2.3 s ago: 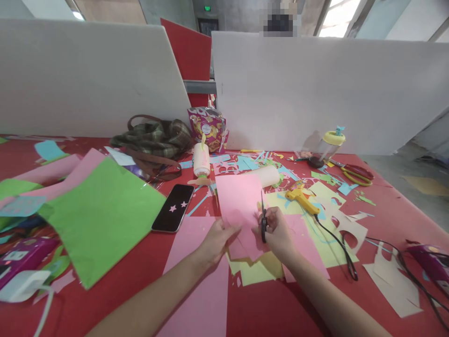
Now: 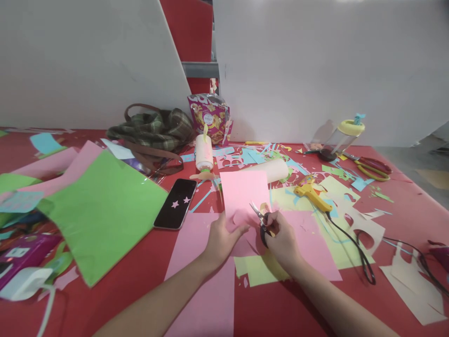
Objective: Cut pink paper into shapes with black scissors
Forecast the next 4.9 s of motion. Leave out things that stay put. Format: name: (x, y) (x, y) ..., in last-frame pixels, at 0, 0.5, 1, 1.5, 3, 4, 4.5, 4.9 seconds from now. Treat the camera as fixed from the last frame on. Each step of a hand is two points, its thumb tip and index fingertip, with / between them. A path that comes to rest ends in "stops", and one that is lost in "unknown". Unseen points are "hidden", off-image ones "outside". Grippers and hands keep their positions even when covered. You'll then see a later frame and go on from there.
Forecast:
pink paper sheet: (244, 201) (240, 199) (242, 201) (246, 201) (246, 202) (236, 199) (233, 188) (249, 188)
left hand: (247, 226)/(239, 216) (239, 216)/(235, 202) (245, 221)/(236, 206) (247, 222)/(240, 211) (246, 222)/(243, 215) (237, 210)/(233, 203) (235, 195)/(232, 187) (240, 196)/(243, 186)
right hand: (263, 231)/(269, 227) (261, 225)/(271, 223) (263, 223)/(274, 223) (263, 222)/(275, 220) (259, 228)/(273, 220) (260, 229)/(272, 221) (264, 229)/(270, 224) (275, 222)/(273, 222)

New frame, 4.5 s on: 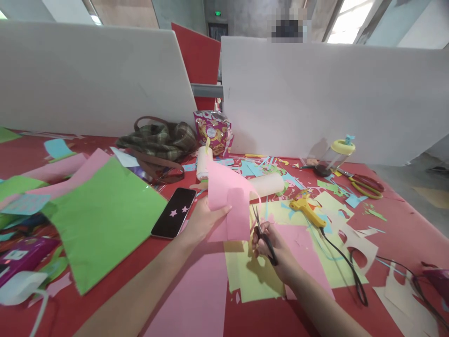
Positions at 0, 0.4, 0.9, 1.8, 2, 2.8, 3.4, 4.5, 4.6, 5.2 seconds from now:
black scissors: (261, 235) (264, 234) (261, 235) (261, 236) (261, 236) (258, 241) (256, 243) (251, 249) (250, 248) (248, 252)
pink paper sheet: (230, 200) (245, 201) (244, 198) (245, 204) (242, 205) (242, 206) (239, 215) (232, 219) (230, 220) (227, 224)
left hand: (232, 207)/(229, 199) (236, 208)/(239, 198) (235, 211)/(234, 200) (235, 216)/(237, 206) (235, 217)/(236, 205) (228, 215)/(228, 203) (227, 221)/(226, 214) (218, 225)/(217, 221) (216, 227)/(217, 222) (211, 229)/(219, 220)
right hand: (257, 242)/(264, 237) (267, 236)/(267, 235) (260, 238)/(262, 239) (261, 240)/(263, 240) (261, 238)/(262, 241) (256, 245)/(263, 245) (257, 247)/(261, 249) (249, 257)/(258, 254) (247, 258)/(257, 256) (243, 261)/(258, 260)

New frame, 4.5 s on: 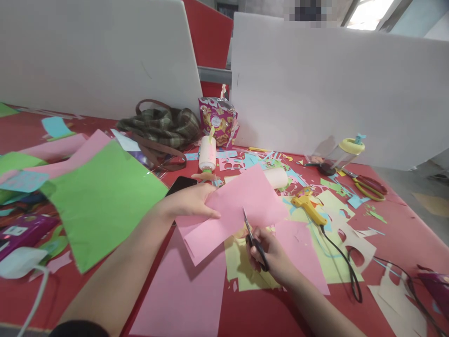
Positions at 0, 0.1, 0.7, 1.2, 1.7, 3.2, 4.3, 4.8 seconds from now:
black scissors: (253, 241) (251, 240) (249, 243) (250, 243) (250, 241) (256, 251) (286, 219) (295, 217)
pink paper sheet: (234, 211) (233, 211) (228, 215) (229, 219) (228, 219) (223, 222) (255, 217) (263, 207)
left hand: (220, 215)/(219, 211) (218, 217)/(219, 213) (213, 218)/(221, 211) (217, 223)/(225, 214) (217, 225)/(226, 216) (217, 225)/(225, 216) (240, 200)/(241, 199) (267, 232)/(264, 243)
right hand: (250, 249)/(259, 246) (248, 250)/(258, 248) (244, 252)/(258, 252) (250, 249)/(256, 253) (250, 250)/(257, 252) (250, 264)/(262, 251) (274, 224)/(288, 227) (282, 220)/(294, 227)

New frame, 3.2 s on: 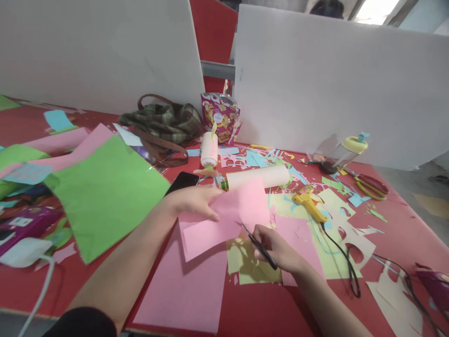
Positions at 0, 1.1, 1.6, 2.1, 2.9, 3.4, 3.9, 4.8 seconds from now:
black scissors: (257, 245) (288, 215) (296, 214) (283, 221) (263, 232) (261, 232) (259, 233) (257, 235)
pink paper sheet: (225, 217) (256, 213) (264, 203) (260, 195) (243, 185) (244, 192) (241, 194) (240, 198)
left hand: (219, 220)/(227, 212) (243, 196)/(243, 195) (268, 228)/(265, 238) (258, 204)/(257, 222) (235, 190)/(231, 200) (238, 202)/(238, 203) (236, 204)/(236, 205) (237, 211)/(236, 206)
right hand: (251, 258)/(263, 246) (275, 220)/(289, 223) (283, 216)/(295, 223) (273, 224)/(285, 227) (265, 236)/(265, 240) (263, 235)/(261, 238) (260, 237)/(264, 240) (258, 241)/(262, 242)

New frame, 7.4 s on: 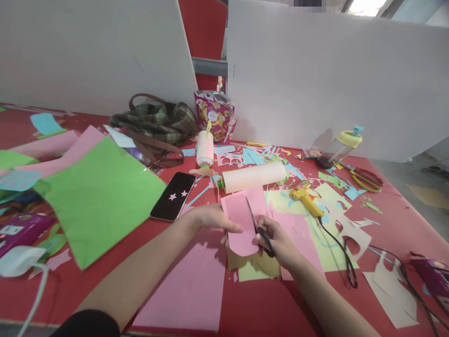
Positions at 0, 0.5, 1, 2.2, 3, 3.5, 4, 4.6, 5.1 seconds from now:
black scissors: (258, 229) (260, 230) (259, 227) (266, 217) (274, 212) (278, 208) (260, 222) (269, 217) (269, 218)
pink paper sheet: (243, 221) (244, 230) hidden (248, 224) (243, 201) (245, 212) (235, 239) (243, 209) (246, 210)
pink paper strip: hidden hidden hidden hidden hidden (268, 242) (270, 276) stops
right hand: (252, 237)/(262, 235) (257, 234)/(262, 234) (254, 230)/(263, 231) (257, 227)/(269, 223) (265, 219)/(279, 218) (271, 215)/(283, 206) (261, 230)/(264, 218) (262, 218)/(273, 221) (259, 223)/(272, 220)

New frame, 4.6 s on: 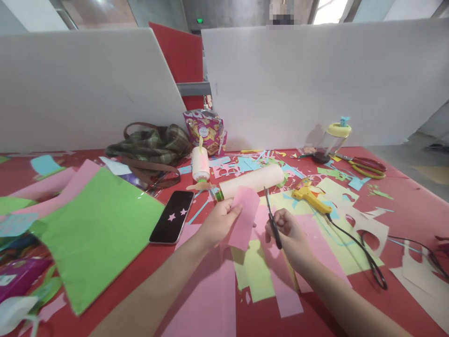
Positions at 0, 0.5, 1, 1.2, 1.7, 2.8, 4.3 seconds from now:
black scissors: (272, 222) (273, 223) (276, 221) (277, 221) (272, 221) (260, 234) (260, 236)
pink paper sheet: (243, 217) (247, 218) (255, 223) (257, 222) (249, 209) (235, 192) (233, 192)
left hand: (247, 206)/(248, 212) (249, 205)/(252, 210) (253, 215)/(251, 203) (251, 216)/(245, 193) (246, 216)/(252, 207) (239, 208)/(238, 190) (238, 207)/(236, 189)
right hand: (266, 224)/(278, 225) (263, 230)/(277, 224) (266, 230)/(280, 224) (266, 227)/(281, 222) (265, 225)/(275, 224) (262, 242)/(261, 235) (262, 241)/(265, 239)

